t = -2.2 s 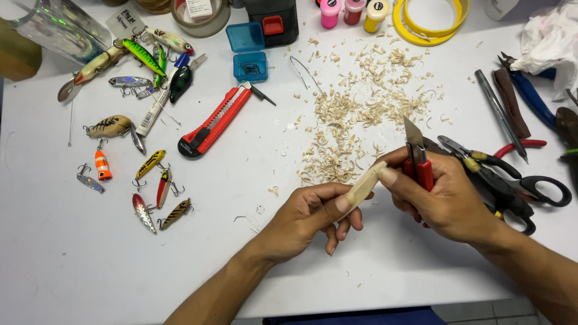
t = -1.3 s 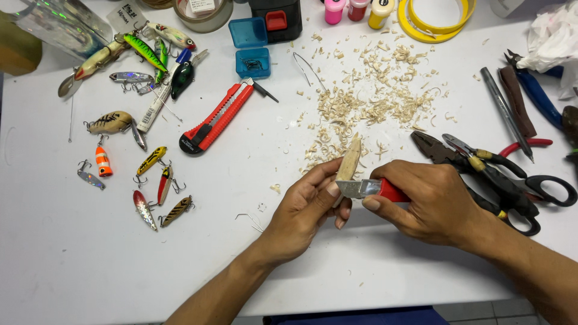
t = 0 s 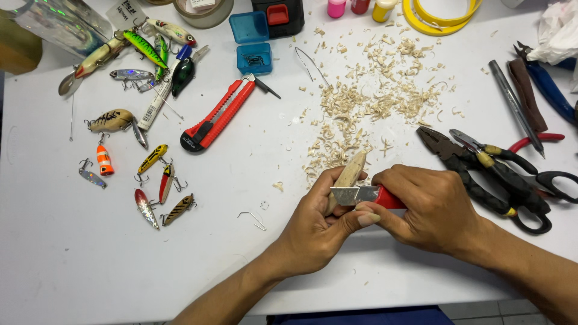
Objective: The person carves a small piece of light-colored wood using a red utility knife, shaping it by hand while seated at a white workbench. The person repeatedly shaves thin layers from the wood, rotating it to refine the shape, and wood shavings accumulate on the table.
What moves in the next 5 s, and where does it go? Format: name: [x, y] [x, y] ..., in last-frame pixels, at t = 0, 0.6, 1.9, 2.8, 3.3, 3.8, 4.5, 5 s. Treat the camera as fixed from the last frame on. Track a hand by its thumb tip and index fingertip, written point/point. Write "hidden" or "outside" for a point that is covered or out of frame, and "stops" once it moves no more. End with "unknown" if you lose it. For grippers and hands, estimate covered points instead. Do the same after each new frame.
left hand: [371, 215]/[365, 171] [370, 215]/[360, 184] [363, 205]/[345, 193] [364, 220]/[366, 180] [372, 222]/[369, 179] [369, 215]/[368, 180] [367, 211]/[358, 189] [362, 202]/[349, 200]
right hand: [363, 204]/[381, 192] [361, 208]/[387, 200] [353, 205]/[392, 200] [357, 203]/[388, 199] [361, 216]/[383, 200] [355, 208]/[394, 200] stops

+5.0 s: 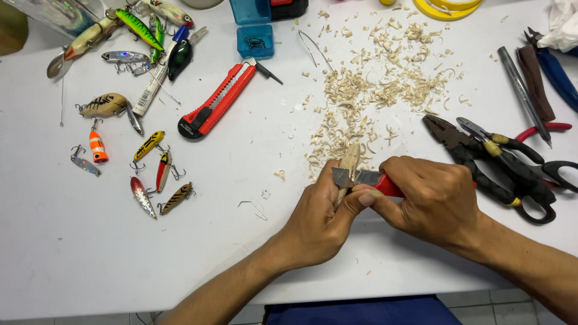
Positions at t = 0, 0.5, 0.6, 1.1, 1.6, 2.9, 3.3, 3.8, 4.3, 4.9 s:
small light-colored wood piece: [347, 172] [344, 168] [344, 168] [346, 173] [345, 175] [353, 178] [354, 177] [353, 179] [351, 185] [350, 175]
red utility knife with trapezoid blade: [381, 182] [380, 178] [380, 178] [403, 156] [405, 152] [384, 198] [384, 196] [385, 192] [397, 175] [384, 191]
left hand: [369, 191]/[354, 189] [366, 184]/[352, 183] [365, 183]/[350, 183] [387, 205]/[346, 194] [394, 224]/[349, 196] [394, 239]/[369, 199] [385, 227]/[367, 204] [377, 217]/[349, 235] [383, 208]/[344, 209] [394, 230]/[358, 199]
right hand: [358, 195]/[401, 192] [359, 189]/[399, 189] [357, 190]/[398, 187] [381, 160]/[418, 170] [395, 159]/[409, 169] [368, 210]/[399, 199] [365, 207]/[404, 201] [364, 208]/[403, 196] [372, 181]/[418, 188] [370, 202]/[397, 194]

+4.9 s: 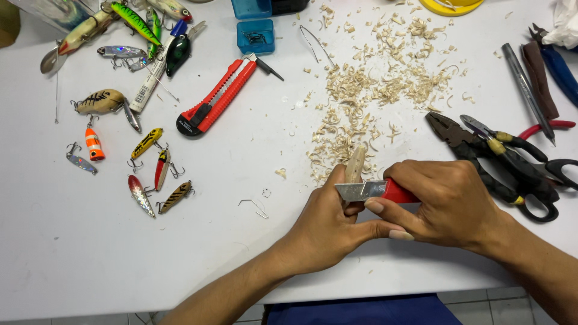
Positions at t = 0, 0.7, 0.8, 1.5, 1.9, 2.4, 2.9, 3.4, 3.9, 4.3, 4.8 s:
red utility knife with trapezoid blade: [387, 190] [388, 192] [387, 191] [388, 189] [387, 186] [387, 183] [413, 157] [391, 192] [390, 195] stops
left hand: [397, 230]/[361, 198] [394, 225]/[362, 195] [391, 221]/[357, 197] [388, 220]/[358, 201] [394, 217]/[362, 207] [390, 215]/[363, 200] [398, 216]/[348, 203] [390, 230]/[368, 175] [389, 234]/[364, 193] [392, 236]/[373, 182] [396, 228]/[353, 197]
right hand: [372, 201]/[400, 193] [373, 204]/[406, 199] [370, 204]/[406, 198] [366, 200]/[403, 190] [367, 194]/[407, 192] [363, 194]/[412, 194] [391, 160]/[428, 175] [376, 204]/[398, 197] [376, 207]/[400, 200] [377, 209]/[402, 203] [373, 214]/[406, 206]

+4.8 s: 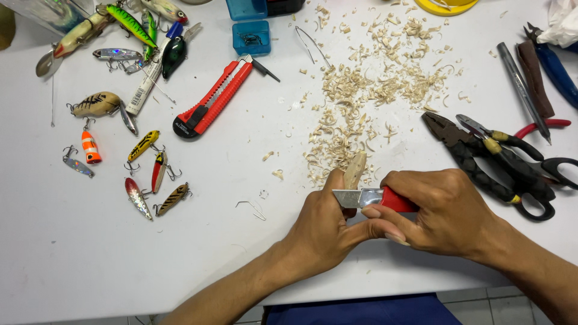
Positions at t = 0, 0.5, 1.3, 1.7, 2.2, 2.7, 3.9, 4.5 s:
red utility knife with trapezoid blade: [384, 199] [384, 199] [384, 194] [384, 188] stops
left hand: [392, 228]/[350, 197] [388, 224]/[351, 197] [390, 222]/[355, 197] [383, 209]/[354, 197] [378, 204]/[351, 197] [381, 206]/[342, 203] [390, 208]/[348, 200] [374, 197]/[343, 204]
right hand: [370, 214]/[402, 206] [369, 214]/[397, 204] [362, 211]/[401, 199] [361, 200]/[406, 197] [360, 195]/[406, 195] [359, 194]/[406, 195] [364, 197]/[411, 189] [361, 198]/[399, 187]

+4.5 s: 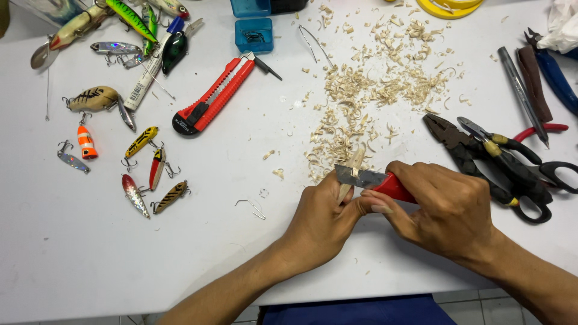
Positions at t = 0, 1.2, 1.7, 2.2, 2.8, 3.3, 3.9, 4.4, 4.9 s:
small light-colored wood piece: [350, 175] [363, 179] [363, 169] [373, 185] [359, 155] [354, 158] [358, 173] [359, 177] [361, 178]
red utility knife with trapezoid blade: [386, 184] [443, 161] [440, 149] [437, 150] [404, 174] [418, 162] [394, 185] [393, 192] [390, 193]
left hand: [374, 197]/[343, 204] [359, 193]/[360, 189] [306, 139]/[338, 152] [360, 180]/[374, 188] [342, 165]/[359, 166] [352, 182]/[360, 162] [390, 234]/[383, 163] [398, 235]/[385, 189] [396, 221]/[379, 182]
right hand: [362, 197]/[400, 187] [404, 169]/[392, 153] [397, 156]/[395, 165] [396, 155]/[393, 166] [393, 184]/[410, 186] [414, 169]/[414, 175] [382, 199]/[392, 184] [380, 208]/[393, 188] [377, 213]/[395, 191]

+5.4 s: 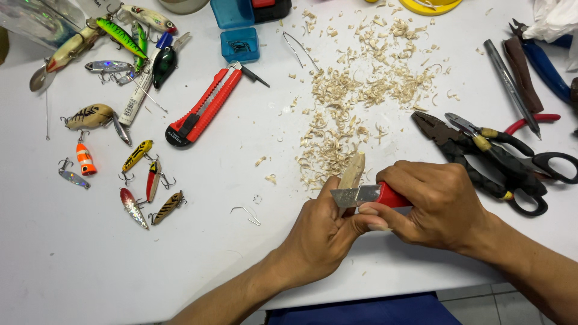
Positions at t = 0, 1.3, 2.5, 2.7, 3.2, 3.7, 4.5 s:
small light-colored wood piece: [350, 181] [341, 175] [334, 175] [336, 171] [342, 173] [345, 174] [346, 176]
red utility knife with trapezoid blade: [380, 194] [376, 182] [393, 163] [410, 150] [378, 190] stops
left hand: [381, 220]/[362, 171] [363, 195]/[363, 195] [360, 179]/[351, 197] [377, 194]/[327, 201] [390, 231]/[369, 199] [389, 230]/[373, 202] [372, 216]/[384, 228]
right hand: [361, 210]/[394, 198] [350, 196]/[400, 195] [368, 164]/[413, 178] [388, 153]/[428, 167] [366, 203]/[390, 193] [364, 206]/[390, 195] [357, 204]/[401, 200]

